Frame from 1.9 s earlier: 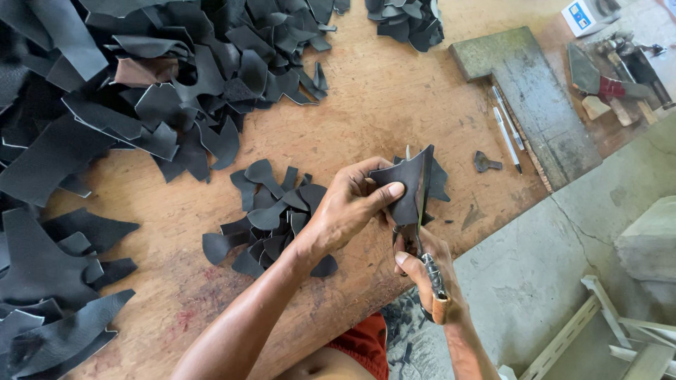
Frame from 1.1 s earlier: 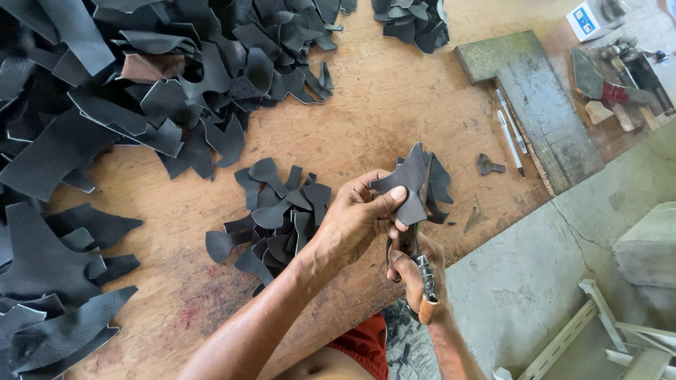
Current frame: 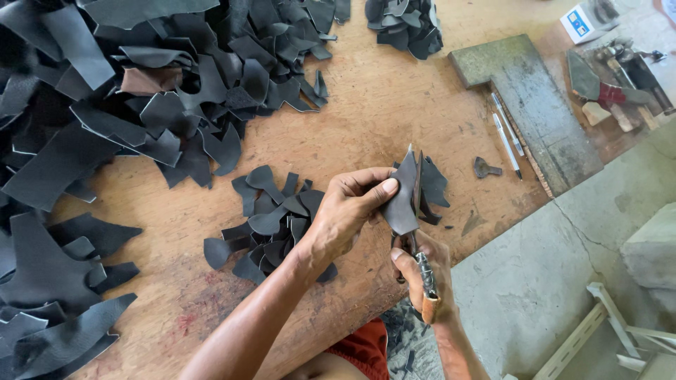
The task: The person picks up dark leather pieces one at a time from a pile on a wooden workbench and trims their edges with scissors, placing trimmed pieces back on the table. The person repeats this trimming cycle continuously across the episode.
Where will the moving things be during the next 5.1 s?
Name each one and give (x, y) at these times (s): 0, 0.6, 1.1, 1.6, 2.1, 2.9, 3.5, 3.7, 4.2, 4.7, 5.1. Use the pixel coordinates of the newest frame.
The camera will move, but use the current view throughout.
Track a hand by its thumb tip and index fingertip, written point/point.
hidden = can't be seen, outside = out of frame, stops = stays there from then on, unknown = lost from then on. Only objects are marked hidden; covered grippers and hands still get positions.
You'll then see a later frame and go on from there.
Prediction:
large scissors with wrapped handle: (414, 241) (413, 242) (410, 245) (411, 248) (411, 241) (411, 241) (415, 247) (412, 256) (406, 244) (413, 238) (413, 242)
dark leather piece: (402, 195) (393, 202) (382, 208) (392, 181) (393, 182) (395, 180) (400, 180) (395, 190) (394, 180) (400, 185) (392, 189)
left hand: (394, 184)/(403, 179) (391, 184)/(401, 176) (389, 191)/(396, 183) (392, 190)/(397, 185) (393, 187)/(401, 184) (394, 184)/(399, 187) (401, 184)/(402, 187) (394, 197)/(399, 196) (394, 180)/(397, 183) (401, 186)/(406, 193) (397, 187)/(401, 195)
right hand: (396, 251)/(400, 261) (397, 254)/(395, 260) (399, 259)/(395, 267) (396, 264)/(392, 261) (393, 255)/(391, 251) (396, 255)/(394, 258) (404, 261)/(403, 268) (402, 268)/(401, 280) (387, 253)/(387, 263) (399, 250)/(395, 255) (400, 257)/(401, 268)

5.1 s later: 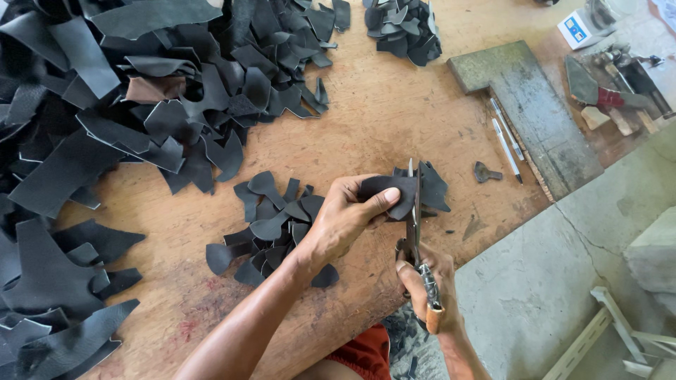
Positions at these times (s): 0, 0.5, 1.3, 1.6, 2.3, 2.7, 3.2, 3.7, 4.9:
large scissors with wrapped handle: (414, 247) (411, 254) (415, 254) (412, 247) (400, 239) (398, 242) (401, 246) (397, 242) (404, 245)
dark leather piece: (392, 194) (387, 206) (395, 178) (400, 180) (389, 178) (389, 179) (391, 182) (394, 184) (388, 198)
left hand: (397, 192)/(401, 201) (395, 208)/(400, 207) (390, 198)/(395, 190) (394, 191)/(403, 188) (384, 194)/(392, 190) (381, 193)/(390, 192) (383, 196)/(390, 196) (380, 194)/(388, 190) (385, 198)/(392, 195)
right hand: (402, 263)/(403, 274) (394, 267)/(391, 273) (398, 271)/(398, 268) (393, 266)/(395, 253) (382, 255)/(380, 240) (384, 259)/(382, 258) (386, 264)/(389, 272) (379, 251)/(378, 259) (393, 262)/(394, 266)

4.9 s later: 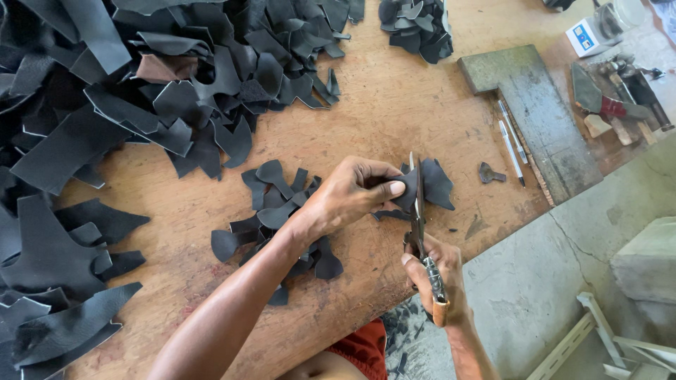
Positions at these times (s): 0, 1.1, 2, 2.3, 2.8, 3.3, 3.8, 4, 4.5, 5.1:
large scissors with wrapped handle: (418, 239) (417, 236) (412, 247) (415, 251) (420, 254) (422, 243) (456, 234) (477, 238) (517, 260) (481, 257)
dark leather piece: (406, 190) (409, 194) (409, 202) (408, 213) (412, 227) (381, 231) (308, 188) stops
dark leather piece: (436, 186) (436, 186) (436, 186) (436, 186) (436, 186) (436, 186) (436, 186) (436, 186) (436, 186) (416, 188)
small dark leather sliver: hidden hidden hidden hidden hidden (383, 180) (383, 180) (390, 192) hidden hidden
left hand: (405, 189)/(410, 187) (404, 190)/(398, 190) (401, 199)/(402, 201) (408, 204)/(405, 216) (419, 212)/(414, 225) (397, 216)/(396, 216) (399, 191)/(409, 166) (392, 206)/(408, 188) (446, 224)/(447, 219) (452, 180)/(443, 179)
right hand: (406, 255)/(407, 259) (404, 256)/(396, 244) (398, 257)/(389, 255) (398, 266)/(396, 274) (405, 264)/(395, 263) (408, 254)/(403, 261) (439, 243)/(436, 247) (457, 245)/(454, 251) (491, 266)/(488, 271) (461, 262)/(462, 270)

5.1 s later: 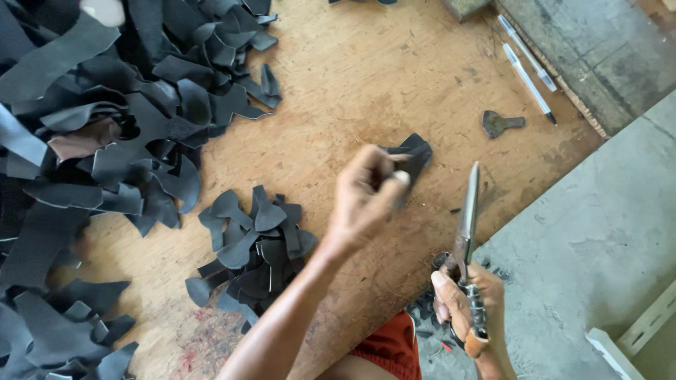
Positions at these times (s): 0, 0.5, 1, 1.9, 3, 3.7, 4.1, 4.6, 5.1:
large scissors with wrapped handle: (464, 264) (388, 288) (347, 297) (370, 295) (344, 298) (344, 287) stops
dark leather piece: (393, 174) (340, 196) (341, 220) (350, 191) (351, 191) (349, 187) (349, 188) (353, 199) (354, 200)
left hand: (399, 178)/(386, 180) (312, 219)/(305, 203) (297, 262)/(284, 243) (317, 244)/(316, 220) (287, 257)/(289, 219) (281, 245)/(287, 213) (283, 245)/(289, 212) (286, 247)/(295, 234) (286, 245)/(298, 228)
right hand: (437, 275)/(442, 283) (369, 315)/(377, 315) (324, 322)/(331, 301) (351, 311)/(356, 320) (322, 320)/(334, 314) (334, 304)/(335, 313) (336, 304)/(335, 310) (328, 303)/(337, 300) (327, 309)/(334, 297)

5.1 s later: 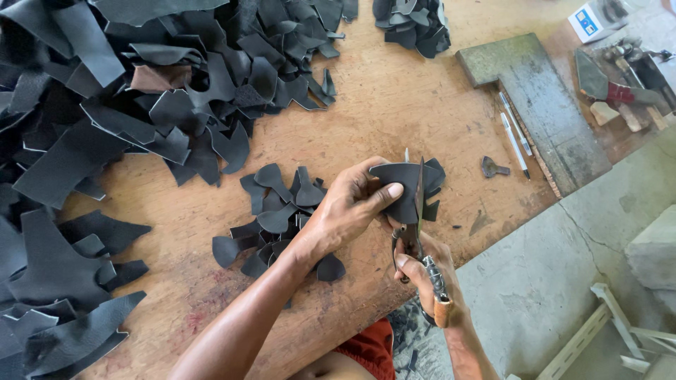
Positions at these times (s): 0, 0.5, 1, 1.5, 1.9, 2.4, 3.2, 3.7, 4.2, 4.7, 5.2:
large scissors with wrapped handle: (415, 241) (414, 247) (410, 250) (413, 249) (424, 246) (421, 247) (429, 250) (418, 260) (425, 252) (413, 245) (411, 245)
dark leather piece: (401, 189) (403, 194) (404, 197) (408, 202) (416, 206) (404, 208) (404, 216) (393, 220) (391, 186) stops
left hand: (403, 187)/(404, 181) (398, 192)/(403, 186) (394, 197)/(402, 189) (409, 191)/(411, 194) (411, 191)/(416, 186) (408, 192)/(416, 188) (416, 202)/(422, 197) (409, 208)/(411, 210) (402, 189)/(404, 187) (398, 197)/(400, 191) (391, 192)/(395, 188)
right hand: (402, 257)/(396, 255) (400, 260)/(395, 264) (393, 259)/(391, 256) (397, 263)/(395, 274) (405, 252)/(402, 262) (409, 261)/(408, 270) (413, 265)/(407, 263) (408, 275)/(409, 287) (411, 270)/(408, 274) (395, 261)/(392, 249) (391, 257)/(393, 259)

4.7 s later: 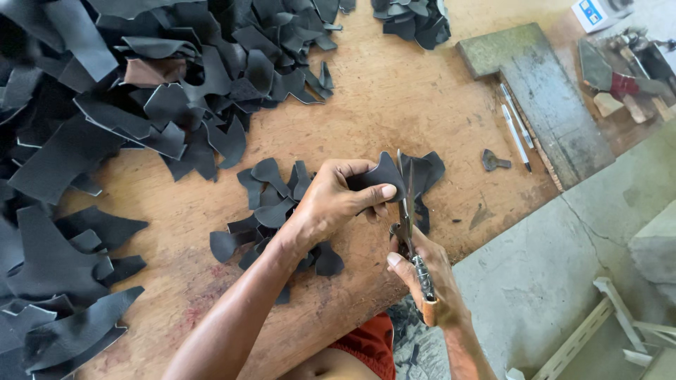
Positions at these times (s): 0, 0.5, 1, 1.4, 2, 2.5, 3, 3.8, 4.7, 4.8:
large scissors with wrapped handle: (409, 239) (407, 238) (405, 236) (410, 236) (404, 240) (407, 230) (407, 231) (420, 252) (412, 240) (409, 239)
dark leather piece: (381, 179) (382, 176) (383, 172) (386, 169) (384, 174) (390, 178) (381, 178) (402, 206) (404, 174) (402, 172)
left hand: (393, 189)/(395, 184) (385, 184)/(391, 180) (386, 177)/(393, 175) (389, 174)/(395, 174) (386, 170)/(392, 173) (394, 174)/(399, 176) (391, 175)/(396, 177) (416, 210)/(411, 211) (398, 186)/(402, 184) (395, 184)/(399, 182)
right hand: (391, 255)/(388, 243) (386, 251)/(389, 253) (389, 250)/(391, 255) (394, 248)/(394, 256) (390, 250)/(388, 261) (394, 243)/(391, 250) (397, 248)/(398, 260) (405, 267)/(403, 276) (392, 257)/(395, 250) (390, 256)/(393, 248)

